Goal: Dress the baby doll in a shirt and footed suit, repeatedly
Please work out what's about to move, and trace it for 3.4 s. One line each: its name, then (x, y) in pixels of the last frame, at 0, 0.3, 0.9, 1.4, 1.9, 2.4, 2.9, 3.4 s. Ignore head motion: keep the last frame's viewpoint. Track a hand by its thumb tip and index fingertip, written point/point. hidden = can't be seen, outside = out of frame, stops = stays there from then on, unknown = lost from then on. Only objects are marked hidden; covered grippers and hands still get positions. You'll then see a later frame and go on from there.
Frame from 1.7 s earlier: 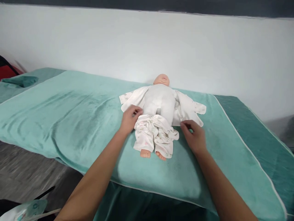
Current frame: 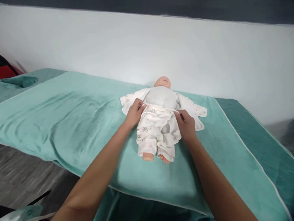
left hand: (146, 105)/(143, 106) (146, 101)/(143, 102) (153, 105)/(154, 104) (151, 101)/(152, 101) (152, 102)/(149, 99) (147, 99)/(144, 101) (149, 98)/(151, 95) (152, 92)/(151, 94)
right hand: (176, 111)/(175, 114) (172, 103)/(173, 109) (170, 111)/(173, 110) (169, 106)/(171, 105) (172, 107)/(172, 106) (172, 105)/(173, 106) (164, 105)/(168, 102) (165, 91)/(170, 94)

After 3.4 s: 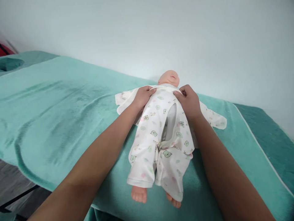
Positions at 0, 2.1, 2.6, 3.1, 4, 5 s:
left hand: (156, 89)/(154, 92) (155, 100)/(159, 102) (157, 106)/(161, 98) (157, 94)/(161, 98) (154, 100)/(155, 100) (158, 85)/(155, 85)
right hand: (174, 91)/(180, 95) (180, 109)/(179, 111) (182, 108)/(181, 108) (183, 107)/(178, 106) (183, 109)/(184, 111) (173, 94)/(175, 94)

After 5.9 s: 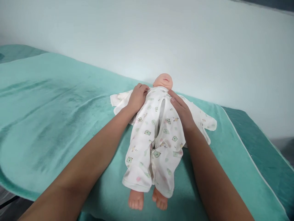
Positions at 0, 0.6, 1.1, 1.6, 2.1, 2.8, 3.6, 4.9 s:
white printed baby pants: (156, 138) (157, 138) (156, 139) (156, 140) (159, 140) (158, 142) (159, 151) (170, 165)
left hand: (146, 92)/(150, 91) (142, 96)/(146, 97) (140, 94)/(144, 95) (143, 118)/(145, 111) (141, 126)/(141, 126) (139, 126)/(139, 126) (126, 183)/(130, 176) (163, 210)/(169, 206)
right hand: (171, 97)/(168, 91) (177, 106)/(177, 106) (176, 107)/(178, 107) (170, 125)/(169, 119) (165, 141)/(163, 134) (172, 141)/(169, 142) (155, 209)/(144, 204) (175, 217)/outside

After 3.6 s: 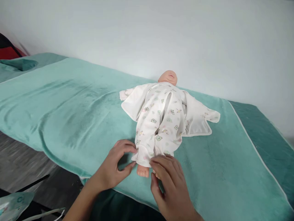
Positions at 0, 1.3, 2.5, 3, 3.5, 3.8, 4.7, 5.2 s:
white printed baby shirt: (193, 114) (193, 114) (193, 114) (197, 114) (194, 114) (175, 99) (177, 105) (166, 100)
white printed baby pants: (159, 125) (163, 130) (160, 142) stops
left hand: (134, 159)/(137, 152) (164, 176)/(168, 174) (142, 120)/(145, 121) (141, 122)/(141, 128) (130, 110)/(131, 114) (127, 109)/(129, 110) (129, 105)/(127, 108) (163, 121)/(166, 123)
right hand: (157, 176)/(148, 168) (173, 182)/(171, 184) (180, 136)/(175, 139) (190, 134)/(186, 135) (202, 114)/(204, 119) (159, 121)/(159, 124) (184, 110)/(181, 105) (174, 95)/(173, 90)

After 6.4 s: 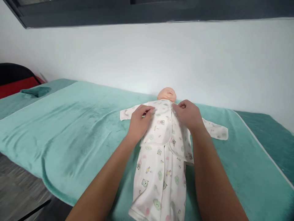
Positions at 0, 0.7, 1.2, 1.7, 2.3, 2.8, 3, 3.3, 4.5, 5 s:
left hand: (151, 110)/(155, 111) (167, 101)/(168, 102) (168, 99)/(168, 100) (169, 101)/(168, 99) (161, 104)/(169, 101) (165, 111)/(167, 109) (166, 111)/(168, 109) (166, 112)/(167, 111) (166, 109)/(167, 116) (166, 110)/(166, 115)
right hand: (173, 105)/(178, 109) (173, 100)/(173, 104) (170, 101)/(169, 103) (168, 107)/(166, 103) (163, 113)/(169, 106) (170, 114)/(171, 115) (170, 108)/(171, 110) (169, 110)/(169, 110) (166, 113)/(168, 111) (165, 116)/(165, 108)

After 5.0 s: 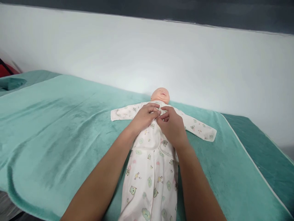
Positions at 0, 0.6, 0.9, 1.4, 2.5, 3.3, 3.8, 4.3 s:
left hand: (160, 111)/(160, 117) (157, 110)/(164, 104) (157, 111)/(163, 106) (157, 110)/(163, 103) (159, 124)/(161, 126) (165, 123)/(161, 126) (166, 125)/(161, 131) (158, 124)/(157, 131)
right hand: (159, 118)/(160, 110) (167, 112)/(165, 109) (164, 111)/(160, 107) (164, 110)/(159, 107) (163, 129)/(163, 131) (165, 127)/(164, 125) (160, 131)/(160, 125) (162, 130)/(161, 125)

